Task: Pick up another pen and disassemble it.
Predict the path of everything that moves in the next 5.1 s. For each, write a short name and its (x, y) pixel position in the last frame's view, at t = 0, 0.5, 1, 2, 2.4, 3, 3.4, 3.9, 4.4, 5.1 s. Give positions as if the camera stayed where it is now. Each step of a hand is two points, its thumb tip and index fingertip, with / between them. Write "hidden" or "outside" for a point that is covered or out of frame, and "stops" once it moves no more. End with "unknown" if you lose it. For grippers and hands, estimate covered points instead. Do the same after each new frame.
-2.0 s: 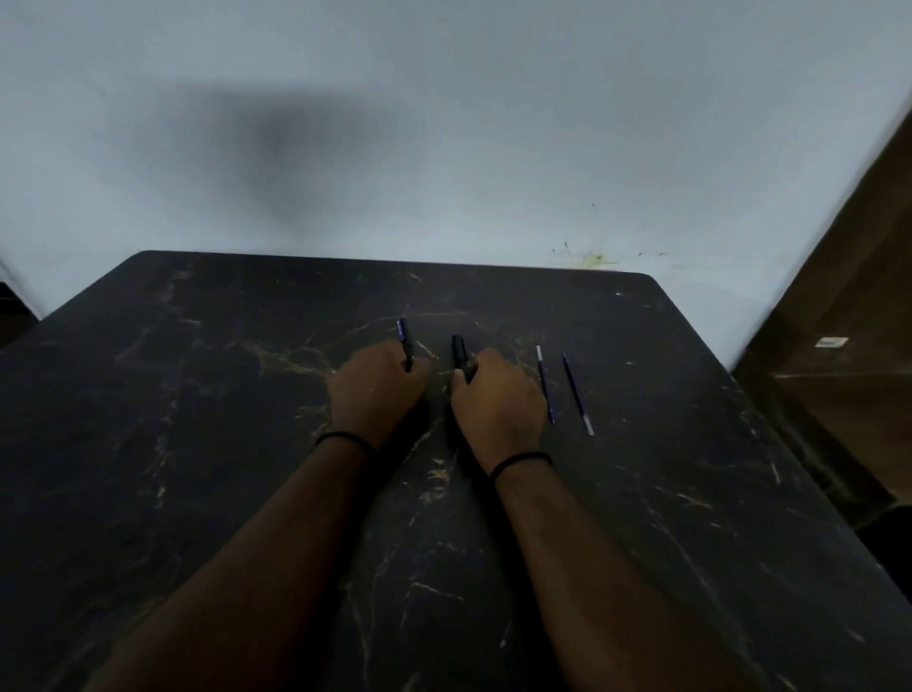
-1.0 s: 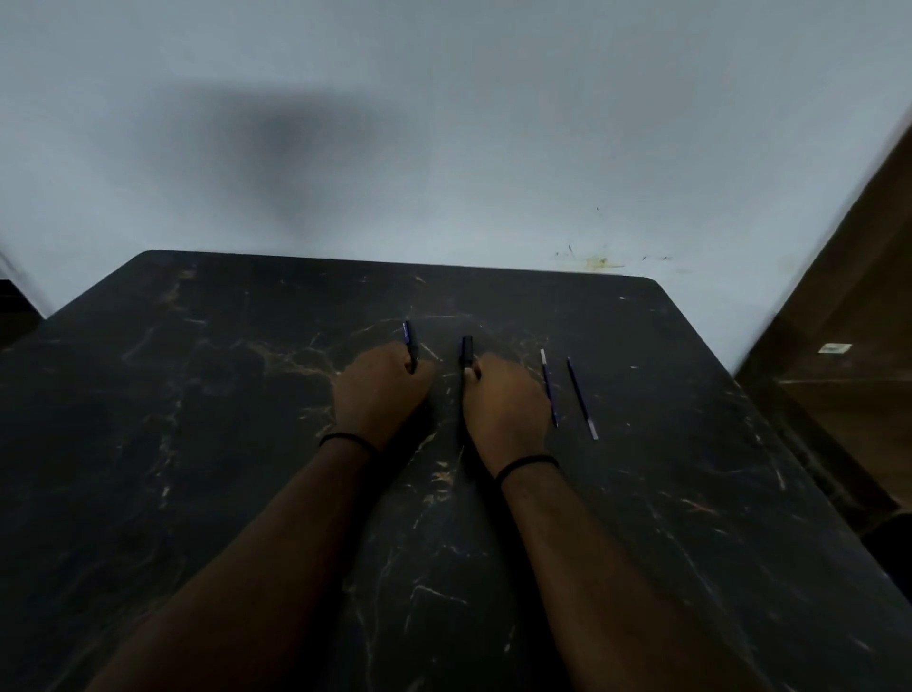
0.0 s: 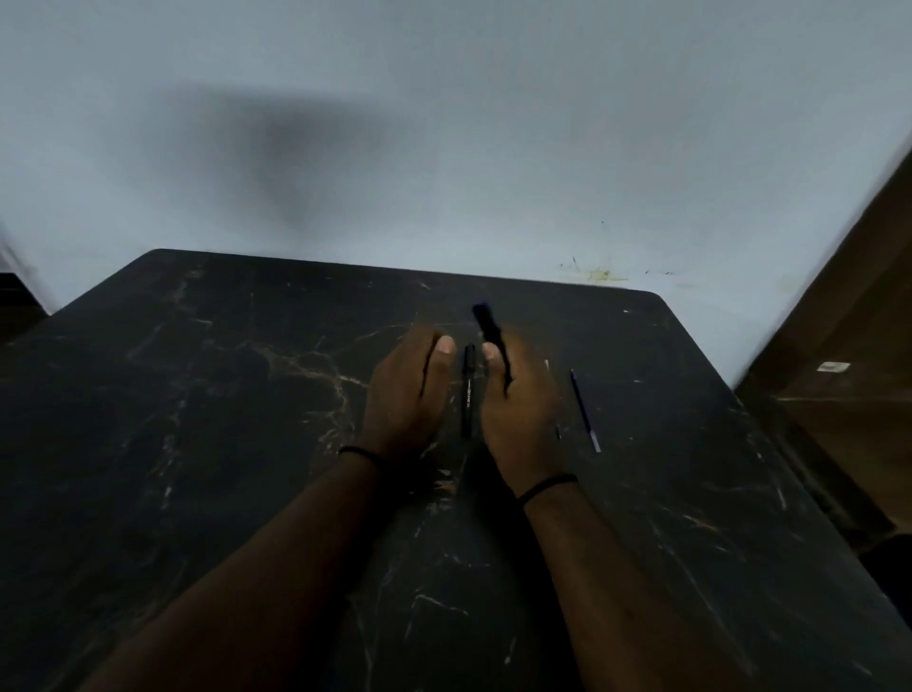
black pen barrel: (503, 368) (452, 387) (453, 396) (487, 365) (458, 394) (453, 386) (458, 392) (458, 390) (457, 391) (453, 397)
dark pen cap with blue clip: (486, 322) (426, 362) (424, 370) hidden hidden hidden hidden hidden hidden hidden
black pen grip with blue tip: hidden hidden hidden (461, 322) (432, 349) (424, 347) (421, 350) (425, 353) stops
left hand: (443, 336)/(445, 360) (406, 326)/(412, 364) (397, 327)/(404, 364) (397, 318)/(404, 317) (435, 339)/(461, 333) (421, 341)/(440, 349) (418, 338)/(441, 342) (425, 343)/(448, 348) stops
right hand: (494, 343)/(486, 343) (428, 371)/(450, 397) (420, 374)/(457, 412) (489, 354)/(477, 361) (451, 367)/(417, 387) (439, 375)/(430, 391) (437, 384)/(439, 397) (435, 385)/(446, 392) (435, 389)/(451, 382) (449, 374)/(431, 396)

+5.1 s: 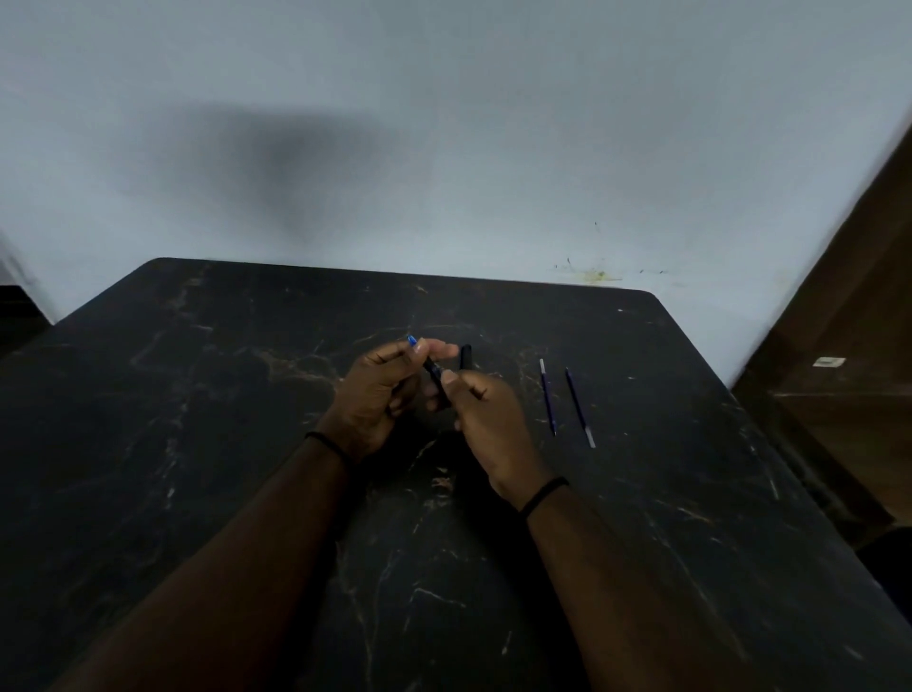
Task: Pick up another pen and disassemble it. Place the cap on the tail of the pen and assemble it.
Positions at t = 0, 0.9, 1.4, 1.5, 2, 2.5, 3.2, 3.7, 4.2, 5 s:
black pen barrel: (449, 395) (482, 386) (480, 387) (481, 388) (494, 377) (478, 372) (453, 354) (454, 354) (452, 353) (442, 352)
black pen grip with blue tip: (422, 355) (371, 337) (369, 356) (367, 361) (368, 367) (371, 375) stops
blue ink refill: hidden (458, 370) (461, 372) (462, 373) (515, 335) (520, 331) (547, 372) (556, 385) (572, 413) (572, 413)
blue ink refill: (547, 397) (547, 397) (547, 397) (547, 397) (547, 397) (547, 397) (547, 397) (547, 397) (543, 392) (504, 333)
left hand: (424, 345)/(446, 353) (384, 328)/(383, 325) (376, 347)/(371, 380) (376, 352)/(371, 364) (455, 356)/(455, 352) (478, 383)/(470, 383) (460, 364)/(451, 372) (458, 364)/(448, 373) (458, 364)/(448, 372) (449, 361)/(441, 372)
right hand: (445, 373)/(428, 394) (464, 369)/(461, 386) (461, 372)/(458, 387) (459, 373)/(458, 389) (507, 339)/(500, 343) (519, 336)/(511, 327) (570, 375)/(576, 379) (565, 378)/(574, 378) (548, 387)/(563, 394) (504, 347)/(495, 320)

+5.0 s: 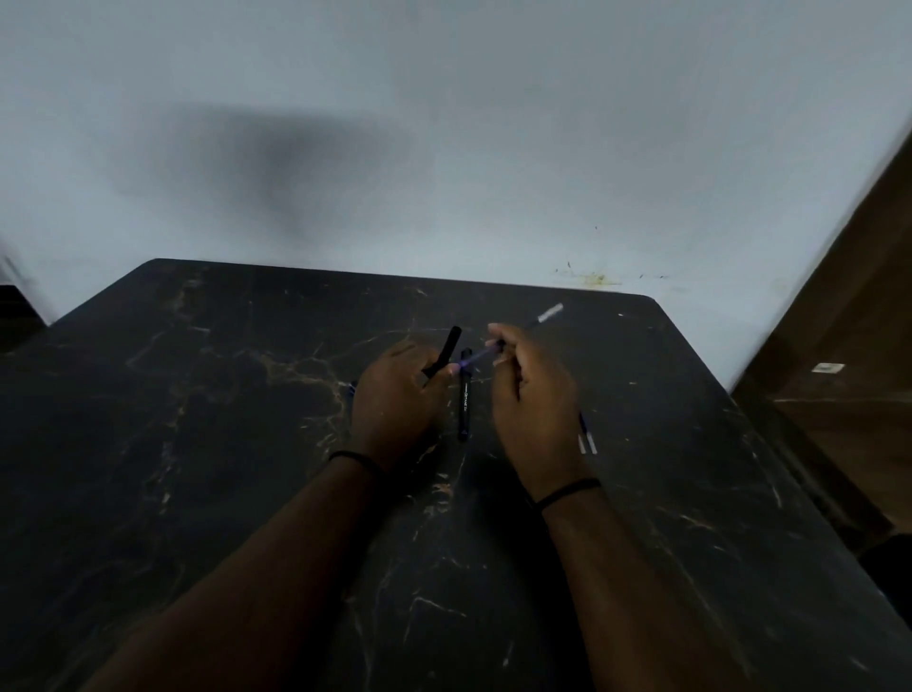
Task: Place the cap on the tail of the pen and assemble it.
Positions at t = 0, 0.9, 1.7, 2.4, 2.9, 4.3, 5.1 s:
black pen barrel: (443, 357) (442, 369) (500, 368) (496, 373) (495, 375) (479, 394) (479, 393)
black pen grip with blue tip: (372, 380) (372, 380) (372, 380) hidden hidden (401, 342) (399, 341)
blue ink refill: (507, 338) (529, 349) (510, 339) (490, 345) (485, 347) (446, 374) (447, 373)
left hand: (450, 365)/(442, 377) (450, 370)/(457, 358) (351, 324)/(349, 360) (374, 362)/(341, 389) (409, 380)/(384, 393) (383, 332)/(397, 338) (378, 333)/(394, 339)
right hand: (506, 352)/(496, 324) (538, 343)/(509, 338) (503, 344)/(497, 348) (486, 354)/(484, 360) (482, 357)/(480, 366) (454, 380)/(454, 381) (456, 379)/(454, 382)

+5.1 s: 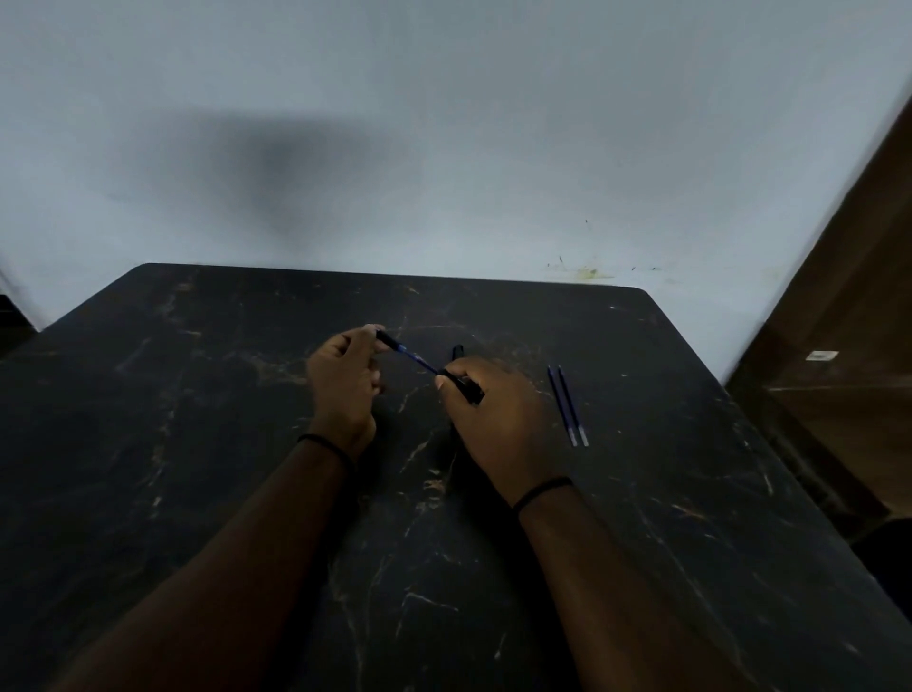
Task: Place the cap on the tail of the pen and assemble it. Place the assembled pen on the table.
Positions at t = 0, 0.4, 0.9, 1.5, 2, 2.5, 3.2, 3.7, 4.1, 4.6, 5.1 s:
black pen grip with blue tip: (385, 338) (398, 342) (402, 344) (425, 355) (426, 351) (429, 350) (430, 354) (426, 353) stops
left hand: (367, 331)/(383, 337) (381, 332)/(394, 337) (387, 335)/(401, 344) (416, 344)/(427, 342) (438, 361)/(432, 340) (429, 354)/(433, 336) (430, 352)/(438, 348) (424, 350)/(434, 354) stops

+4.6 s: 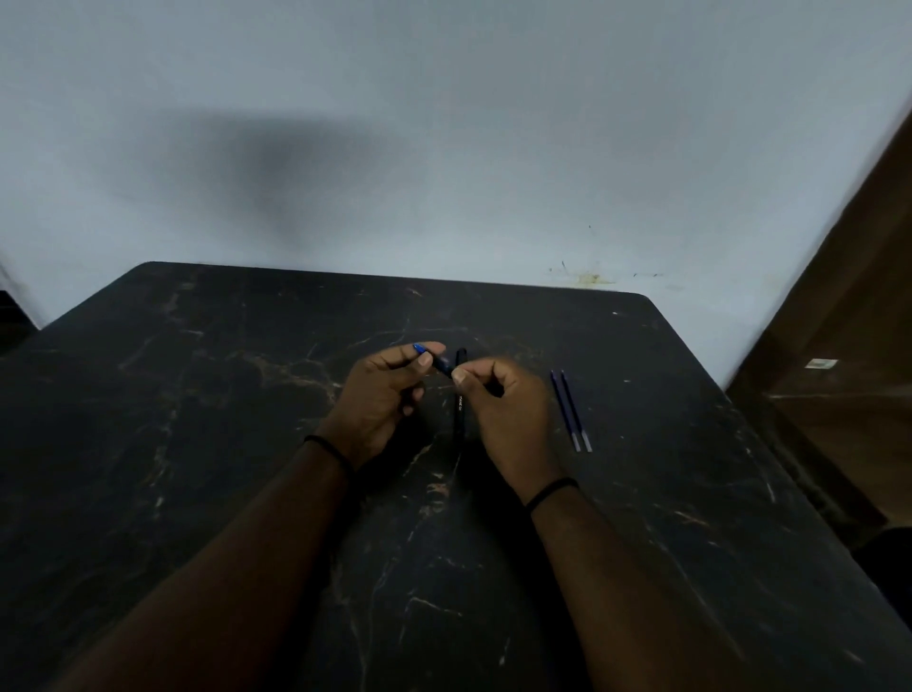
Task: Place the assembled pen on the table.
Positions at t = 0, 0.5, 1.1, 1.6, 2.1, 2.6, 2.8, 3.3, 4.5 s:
black pen grip with blue tip: (430, 357) (426, 356) (430, 355) (430, 357) (427, 357) (430, 355) (435, 351) (423, 358) (444, 341)
left hand: (426, 360)/(442, 350) (427, 357)/(438, 354) (425, 340)/(440, 346) (430, 341)/(436, 356) (434, 348)/(433, 363) (432, 354)/(437, 357) (427, 351)/(447, 346) (426, 352)/(436, 359) (372, 363)/(340, 383)
right hand: (463, 375)/(459, 373) (455, 372)/(454, 372) (458, 369)/(456, 371) (455, 373)/(453, 372) (455, 373)/(454, 375) (459, 373)/(457, 373) (463, 370)/(461, 371) (446, 385)/(445, 372) (465, 368)/(463, 360)

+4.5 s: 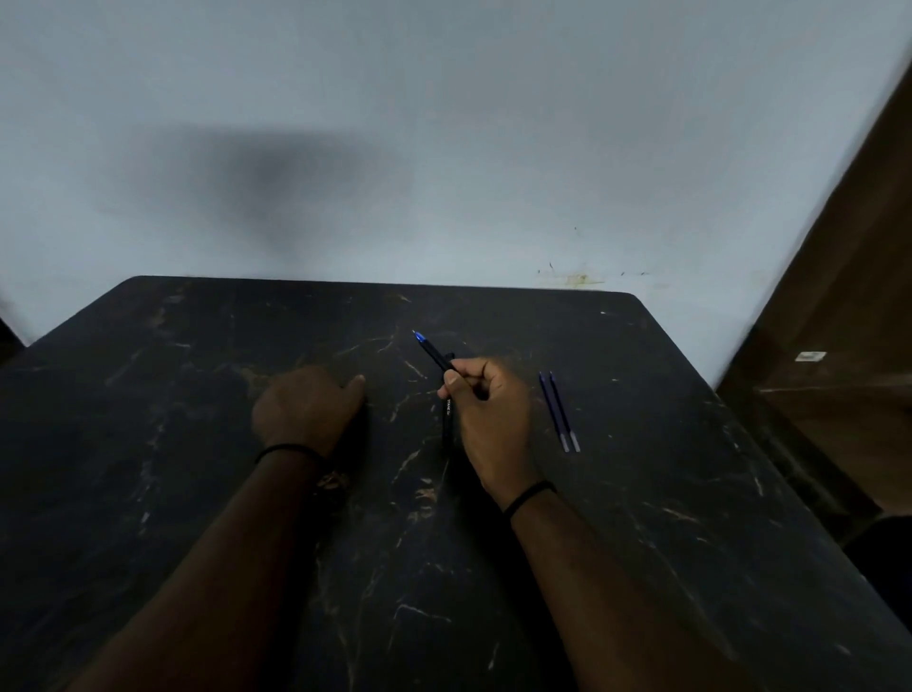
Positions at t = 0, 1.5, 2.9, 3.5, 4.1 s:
black pen barrel: (465, 382) (450, 394) (448, 399) (484, 392) (466, 396)
dark pen cap with blue clip: hidden (369, 362) (406, 376) (478, 365) (464, 366)
black pen grip with blue tip: (429, 347) (410, 375) hidden hidden hidden
left hand: (359, 370)/(329, 391) (358, 353)/(380, 340) (393, 368)/(417, 354) (420, 369)/(423, 377) (423, 370)/(426, 376)
right hand: (451, 372)/(449, 365) (434, 391)/(430, 389) (428, 391)/(429, 400) (481, 379)/(485, 402) (462, 370)/(477, 390)

